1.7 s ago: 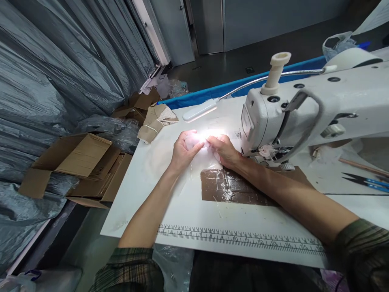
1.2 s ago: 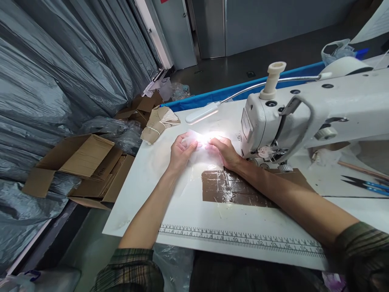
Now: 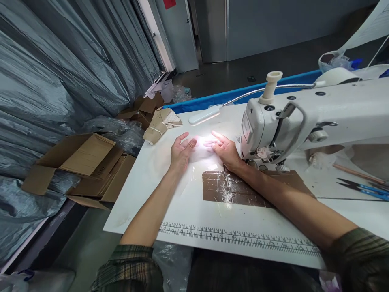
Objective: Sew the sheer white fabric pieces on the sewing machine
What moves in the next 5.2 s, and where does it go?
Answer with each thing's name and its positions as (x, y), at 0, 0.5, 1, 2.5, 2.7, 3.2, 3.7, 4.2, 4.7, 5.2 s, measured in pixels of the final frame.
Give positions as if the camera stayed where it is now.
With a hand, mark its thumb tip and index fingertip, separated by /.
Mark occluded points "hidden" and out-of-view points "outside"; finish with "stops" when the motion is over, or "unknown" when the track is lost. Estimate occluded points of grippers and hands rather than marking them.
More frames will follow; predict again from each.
sheer white fabric piece: (202, 149) (201, 151) (201, 154) (196, 151) (197, 151) (197, 152) (198, 156) (212, 251) (243, 193) (240, 189)
left hand: (197, 140)/(189, 134) (200, 143)/(190, 135) (202, 145)/(193, 136) (206, 152)/(198, 139) (206, 152)/(199, 139) (206, 153)/(200, 141) (209, 156)/(207, 155) (219, 261)/(226, 263) (261, 217)/(250, 199) (247, 198)/(237, 203)
right hand: (210, 147)/(208, 135) (208, 147)/(207, 136) (204, 148)/(206, 148) (207, 153)/(206, 152) (208, 153)/(208, 154) (209, 150)/(212, 151) (206, 149)/(207, 150) (264, 217)/(269, 228) (266, 199)/(268, 199) (249, 204)/(250, 212)

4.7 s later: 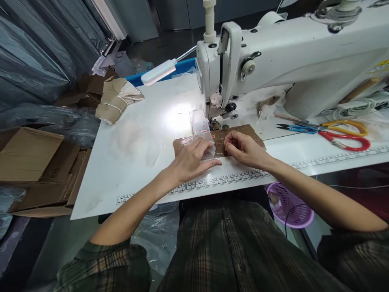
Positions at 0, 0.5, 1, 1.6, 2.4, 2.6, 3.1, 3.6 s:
sheer white fabric piece: (206, 148) (203, 145) (201, 145) (212, 143) (210, 148) (210, 148) (202, 152) (203, 156)
left hand: (221, 162)/(213, 152) (210, 153)/(204, 159) (198, 153)/(194, 156) (208, 144)/(204, 149) (199, 156)/(199, 148) (203, 154)/(203, 149) (196, 149)/(194, 150) (202, 148)/(200, 148)
right hand: (225, 148)/(227, 148) (208, 151)/(211, 159) (211, 148)/(210, 150) (224, 128)/(224, 135) (227, 134)/(224, 137) (211, 165)/(209, 143) (208, 160)/(211, 161) (207, 162)/(209, 160)

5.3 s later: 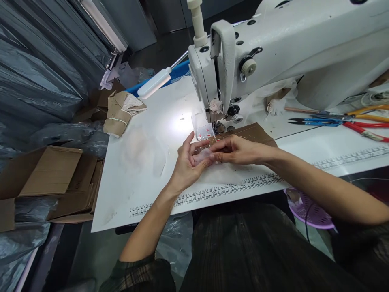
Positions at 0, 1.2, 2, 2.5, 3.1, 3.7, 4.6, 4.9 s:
sheer white fabric piece: (204, 156) (199, 167) (198, 205) (197, 165) (183, 162) (198, 156) (207, 152) (207, 154)
left hand: (214, 162)/(196, 132) (215, 176)/(209, 169) (216, 211)/(213, 192) (205, 169)/(204, 175) (181, 148)/(178, 150) (200, 146)/(190, 137) (207, 151)/(196, 135) (202, 149)/(195, 138)

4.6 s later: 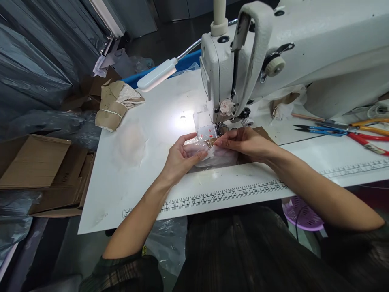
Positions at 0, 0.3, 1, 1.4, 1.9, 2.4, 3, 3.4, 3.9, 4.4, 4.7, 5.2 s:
sheer white fabric piece: (210, 155) (210, 157) (211, 162) (210, 166) (205, 164) (205, 165) (204, 158) (207, 161) (202, 159) (219, 156) (214, 157) (216, 154)
left hand: (210, 154)/(198, 136) (205, 152)/(198, 139) (222, 166)/(215, 150) (217, 164)/(214, 164) (217, 165)/(214, 163) (218, 172)/(216, 170) (203, 155)/(199, 144) (212, 164)/(207, 146) (199, 163)/(199, 160) (225, 164)/(220, 132) (228, 163)/(220, 160) (225, 164)/(223, 147)
right hand: (215, 144)/(217, 147) (216, 142)/(219, 144) (214, 156)/(220, 160) (218, 147)/(222, 150) (207, 161)/(214, 161) (228, 144)/(235, 146) (274, 125)/(271, 140) (221, 166)/(214, 151) (216, 152)/(214, 151) (232, 160)/(222, 151) (237, 148)/(232, 136) (225, 150)/(226, 153)

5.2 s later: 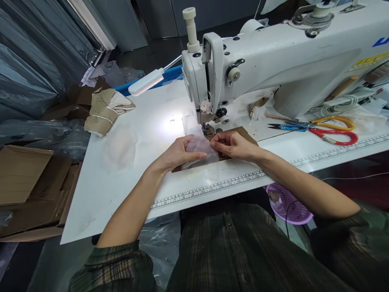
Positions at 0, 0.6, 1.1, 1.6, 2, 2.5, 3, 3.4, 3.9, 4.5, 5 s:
sheer white fabric piece: (202, 150) (202, 148) (203, 149) (201, 151) (201, 153) (196, 152) stops
blue thread snips: (288, 127) (288, 127) (288, 127) (282, 129) (276, 136) (266, 135) stops
left hand: (209, 157)/(209, 145) (206, 157)/(203, 137) (213, 155)/(208, 142) (211, 152)/(207, 141) (211, 152)/(208, 143) (197, 139)/(193, 133) (212, 168)/(209, 166) (202, 156)/(201, 160) (213, 176)/(208, 169) (201, 176)/(203, 173) (201, 177)/(205, 171)
right hand: (209, 146)/(211, 149) (209, 142)/(215, 151) (209, 148)/(213, 153) (274, 133)/(268, 125) (273, 131)/(268, 133) (219, 156)/(207, 156) (219, 150)/(208, 147) (212, 151)/(211, 153) (266, 122)/(266, 122) (215, 147)/(204, 148) (216, 149)/(205, 151)

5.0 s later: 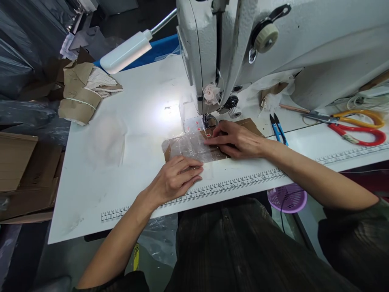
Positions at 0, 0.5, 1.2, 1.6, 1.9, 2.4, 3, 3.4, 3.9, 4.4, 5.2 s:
sheer white fabric piece: (193, 148) (192, 148) (200, 149) (202, 149) (201, 147) (202, 147) (202, 147) (203, 148) (204, 148) (205, 146) (202, 142)
left hand: (200, 178)/(205, 172) (200, 180)/(204, 174) (202, 142)/(200, 133) (203, 139)/(202, 129) (201, 136)/(201, 129) (201, 138)/(203, 127) (202, 138)/(204, 128) (204, 140)/(204, 139) (203, 142)/(204, 136) (204, 136)/(204, 129) (203, 153)/(206, 147)
right hand: (219, 146)/(205, 147) (219, 151)/(207, 152) (219, 149)/(207, 148) (220, 146)/(207, 142) (220, 145)/(206, 140) (219, 145)/(206, 139) (220, 144)/(206, 140) (220, 144)/(206, 139) (220, 145)/(205, 139) (219, 143)/(204, 133) (224, 136)/(215, 137)

